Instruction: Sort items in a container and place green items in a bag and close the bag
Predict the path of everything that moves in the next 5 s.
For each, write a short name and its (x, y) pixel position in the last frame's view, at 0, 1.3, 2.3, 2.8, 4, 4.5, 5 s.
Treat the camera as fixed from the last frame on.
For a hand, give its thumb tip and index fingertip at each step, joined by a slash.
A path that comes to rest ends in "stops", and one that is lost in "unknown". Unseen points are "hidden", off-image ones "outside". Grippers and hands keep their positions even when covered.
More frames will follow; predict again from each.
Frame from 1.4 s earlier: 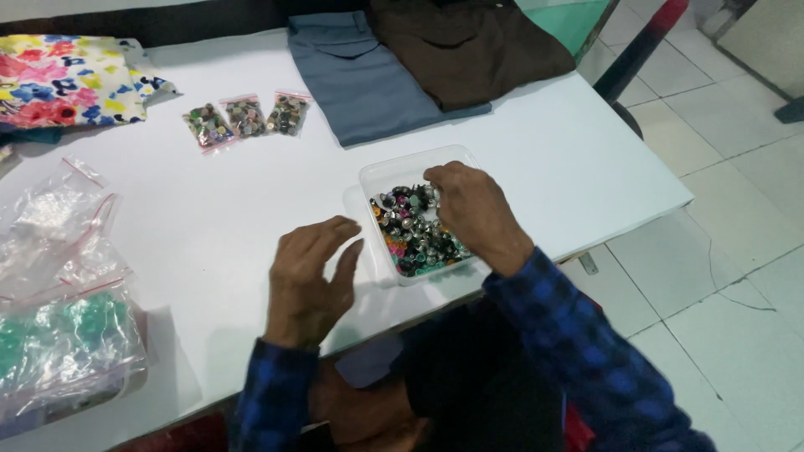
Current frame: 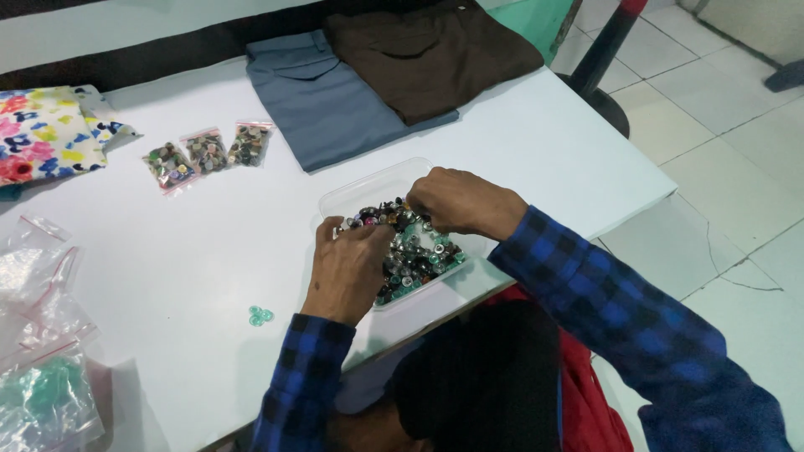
left hand: (379, 249)/(389, 245) (383, 255)/(393, 246) (389, 232)/(389, 227) (263, 306)/(256, 301) (268, 323)/(248, 288) (272, 322)/(258, 293) (272, 324)/(250, 292)
right hand: (437, 215)/(425, 217) (423, 231)/(416, 235) (392, 227)/(383, 224) (291, 306)/(280, 288) (280, 317)/(268, 280) (275, 323)/(262, 287) (282, 319)/(271, 284)

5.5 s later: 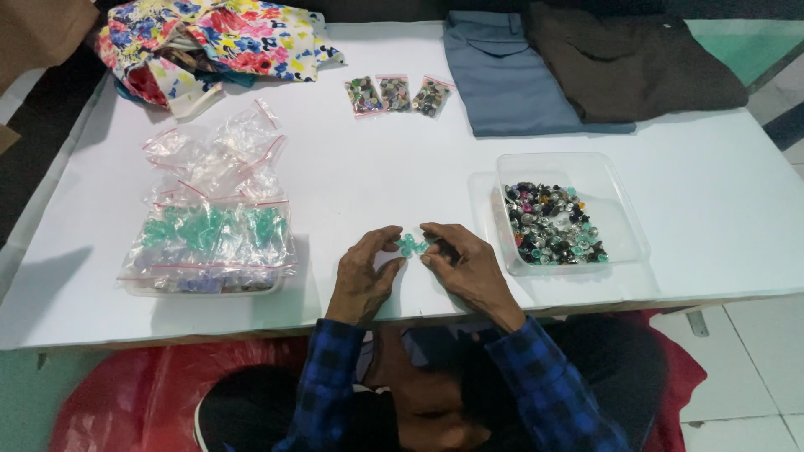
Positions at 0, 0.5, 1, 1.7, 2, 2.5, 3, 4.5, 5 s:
bunch of green buttons: (411, 245) (420, 261) (420, 261) (420, 261) (420, 261) (420, 261) (420, 261) (420, 261) (430, 256)
left hand: (402, 260)/(401, 230) (403, 265)/(395, 229) (544, 241)/(554, 227) (547, 228)/(587, 211) (536, 237)/(587, 218) (536, 238)/(561, 217) (572, 240)/(581, 226) (554, 235)/(557, 224) (422, 269)/(420, 255)
right hand: (423, 256)/(421, 224) (421, 259)/(421, 228) (602, 215)/(585, 211) (590, 252)/(565, 251) (613, 254)/(584, 263) (580, 253)/(564, 249) (606, 234)/(589, 233) (584, 227)/(579, 208) (443, 269)/(444, 256)

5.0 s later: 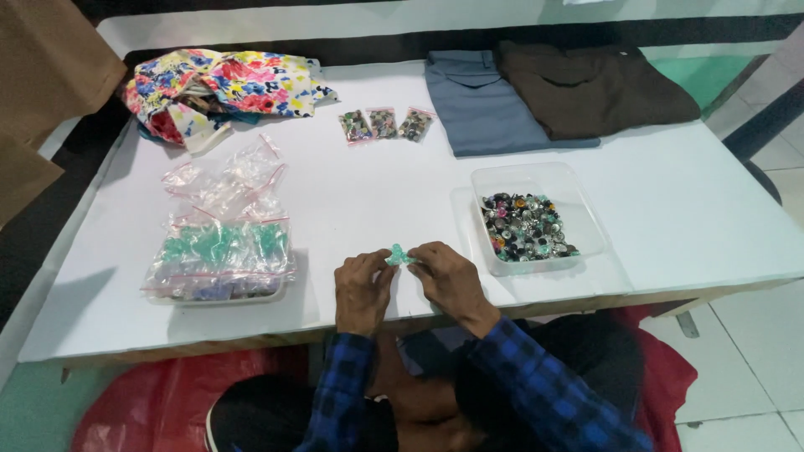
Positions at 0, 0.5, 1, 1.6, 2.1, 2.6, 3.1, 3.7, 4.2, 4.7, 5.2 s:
left hand: (393, 268)/(390, 255) (394, 275)/(392, 255) (390, 275)/(385, 249) (389, 276)/(384, 243) (390, 274)/(385, 244) (393, 274)/(389, 245) (392, 274)/(388, 246) (393, 276)/(388, 249) (392, 274)/(381, 243) (347, 260)/(352, 245) (355, 265)/(347, 240)
right hand: (411, 266)/(411, 254) (402, 266)/(401, 247) (402, 271)/(398, 246) (400, 270)/(400, 242) (400, 267)/(399, 249) (398, 267)/(394, 243) (398, 267)/(395, 244) (400, 269)/(398, 247) (396, 270)/(396, 241) (377, 239)/(389, 225) (276, 197)/(249, 176)

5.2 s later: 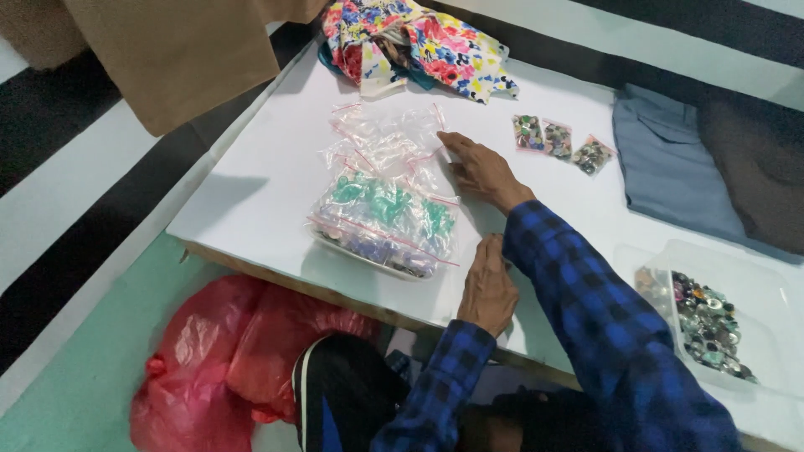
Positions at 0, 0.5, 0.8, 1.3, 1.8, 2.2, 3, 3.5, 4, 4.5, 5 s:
small clear zip bag with red seal: hidden (440, 156) (471, 151) (551, 190) (582, 211) (602, 237) (589, 244) (534, 244) (537, 250) (544, 252) (533, 246)
left hand: (504, 267)/(506, 239) (501, 275)/(506, 242) (497, 255)/(504, 237) (583, 225)/(574, 196) (560, 216)/(571, 204) (588, 246)/(619, 223) (583, 252)/(574, 246) (521, 242)/(532, 226) (525, 246)/(532, 229) (538, 244)/(542, 228) (524, 236)/(533, 219)
right hand: (451, 167)/(437, 137) (471, 149)/(464, 140) (501, 154)/(494, 144) (581, 202)/(572, 191) (602, 226)/(583, 205) (607, 247)/(588, 237) (611, 259)/(598, 254) (581, 275)/(579, 251) (585, 268)/(584, 252) (579, 242)/(572, 222) (571, 266)/(560, 254)

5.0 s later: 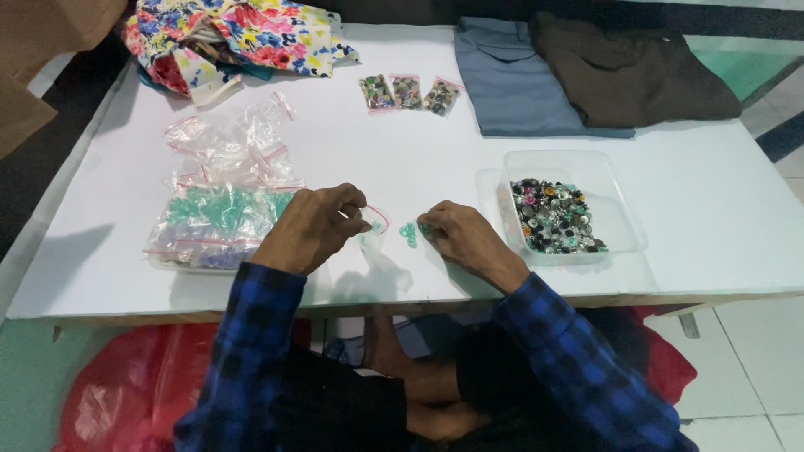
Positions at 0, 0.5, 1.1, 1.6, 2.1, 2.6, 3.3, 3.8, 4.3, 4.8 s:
bunch of green buttons: (410, 234) (410, 234) (408, 236) (407, 238) (399, 239) (388, 235) (372, 229) (373, 225) (376, 226) (385, 231)
left hand: (359, 225)/(364, 204) (364, 231)/(368, 211) (368, 229)/(372, 209) (356, 228)/(361, 208) (360, 229)/(365, 207) (352, 227)/(355, 205) (361, 228)/(362, 198) (364, 219)/(359, 195) (374, 212)/(369, 191) (390, 223)/(380, 202)
right hand: (430, 232)/(419, 223) (430, 232)/(421, 226) (381, 219)/(373, 201) (414, 231)/(403, 225) (398, 219)/(389, 203) (397, 223)/(393, 205) (379, 218)/(365, 206) (382, 237)/(362, 198) (387, 232)/(370, 207) (410, 222)/(400, 219)

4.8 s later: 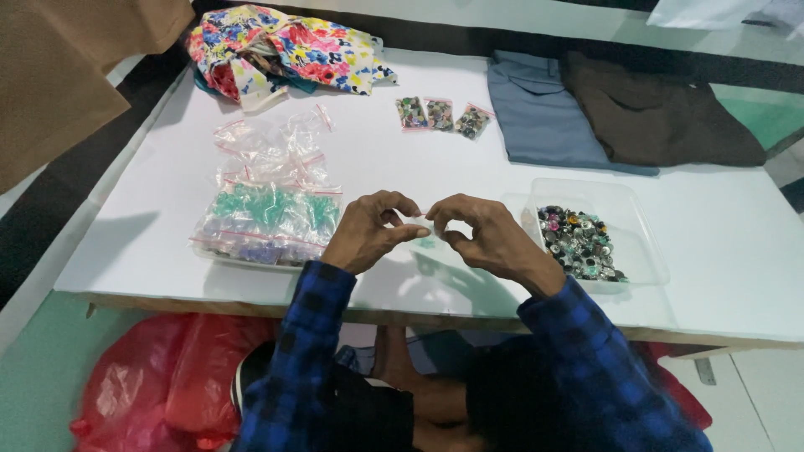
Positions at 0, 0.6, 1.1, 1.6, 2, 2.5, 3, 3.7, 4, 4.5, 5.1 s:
small clear zip bag with red seal: (421, 231) (422, 229) (419, 236) (435, 215) (436, 213) (436, 218) (441, 225) (413, 221) (382, 222) (296, 251) (235, 225)
bunch of green buttons: (422, 241) (413, 244) (411, 251) (424, 219) (428, 216) (425, 227) (433, 240) (403, 249) (367, 251) (274, 271) (219, 244)
left hand: (427, 235)/(418, 214) (433, 210)/(431, 204) (421, 204)/(423, 208) (428, 217)/(393, 186) (428, 209)/(390, 182) (430, 232)/(403, 208) (429, 237)/(417, 222) (421, 239)/(406, 229) (377, 239)/(363, 226) (279, 262)/(256, 257) (225, 233)/(204, 237)
right hand: (446, 235)/(438, 230) (440, 224)/(445, 185) (434, 219)/(430, 216) (458, 204)/(452, 207) (459, 207)/(454, 211) (460, 209)/(456, 210) (457, 211)/(455, 211) (432, 204)/(431, 198) (401, 206)/(400, 198) (319, 223)/(321, 208) (258, 194)/(249, 185)

